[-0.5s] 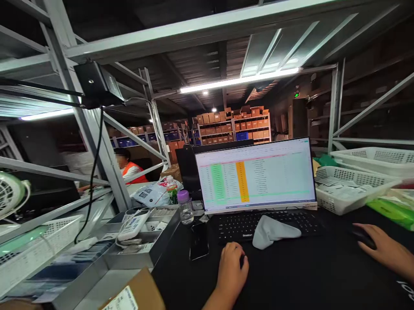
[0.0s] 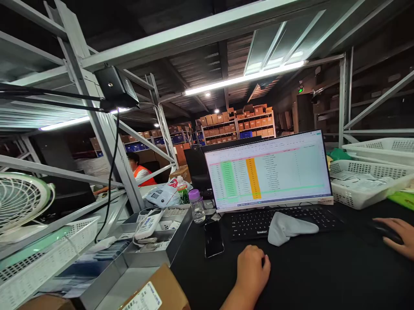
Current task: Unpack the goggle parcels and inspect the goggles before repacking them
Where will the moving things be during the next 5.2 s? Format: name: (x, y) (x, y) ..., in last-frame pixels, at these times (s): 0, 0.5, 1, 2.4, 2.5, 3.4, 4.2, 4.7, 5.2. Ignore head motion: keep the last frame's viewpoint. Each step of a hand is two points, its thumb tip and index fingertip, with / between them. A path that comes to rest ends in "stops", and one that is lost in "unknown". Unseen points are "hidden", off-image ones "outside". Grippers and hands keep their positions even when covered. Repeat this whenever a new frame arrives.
left hand: (264, 257)/(266, 265) (264, 255)/(265, 263) (263, 255)/(264, 262) (264, 256)/(264, 262) (264, 256)/(264, 262) (261, 234)/(244, 218) (264, 234)/(252, 224) (260, 238)/(249, 224) (260, 238)/(249, 224)

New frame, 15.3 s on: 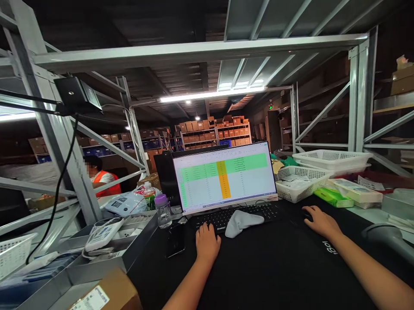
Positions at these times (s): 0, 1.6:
left hand: (215, 236)/(211, 226) outside/(236, 292)

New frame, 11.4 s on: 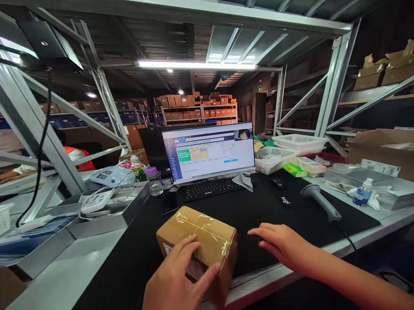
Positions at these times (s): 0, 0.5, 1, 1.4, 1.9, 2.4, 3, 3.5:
taped cardboard parcel with white label: (197, 250) (196, 248) (196, 252) (197, 247) (189, 251) (167, 260) (169, 259) (171, 257)
black utility knife: (237, 227) (239, 247) (246, 218) (250, 201) (225, 206) (200, 197) (177, 230) (144, 262)
left hand: (211, 259)/(200, 245) (214, 262)/(199, 243) (215, 263)/(205, 233) (229, 279)/(214, 249) (188, 306)/(195, 261) (141, 288)/(145, 253) (128, 279)/(121, 260) (135, 277)/(120, 264)
right hand: (259, 241)/(248, 235) (257, 242)/(242, 234) (267, 206)/(262, 204) (252, 204)/(253, 213) (228, 207)/(226, 217) (193, 213)/(202, 209) (194, 229)/(183, 233) (178, 259)/(151, 252)

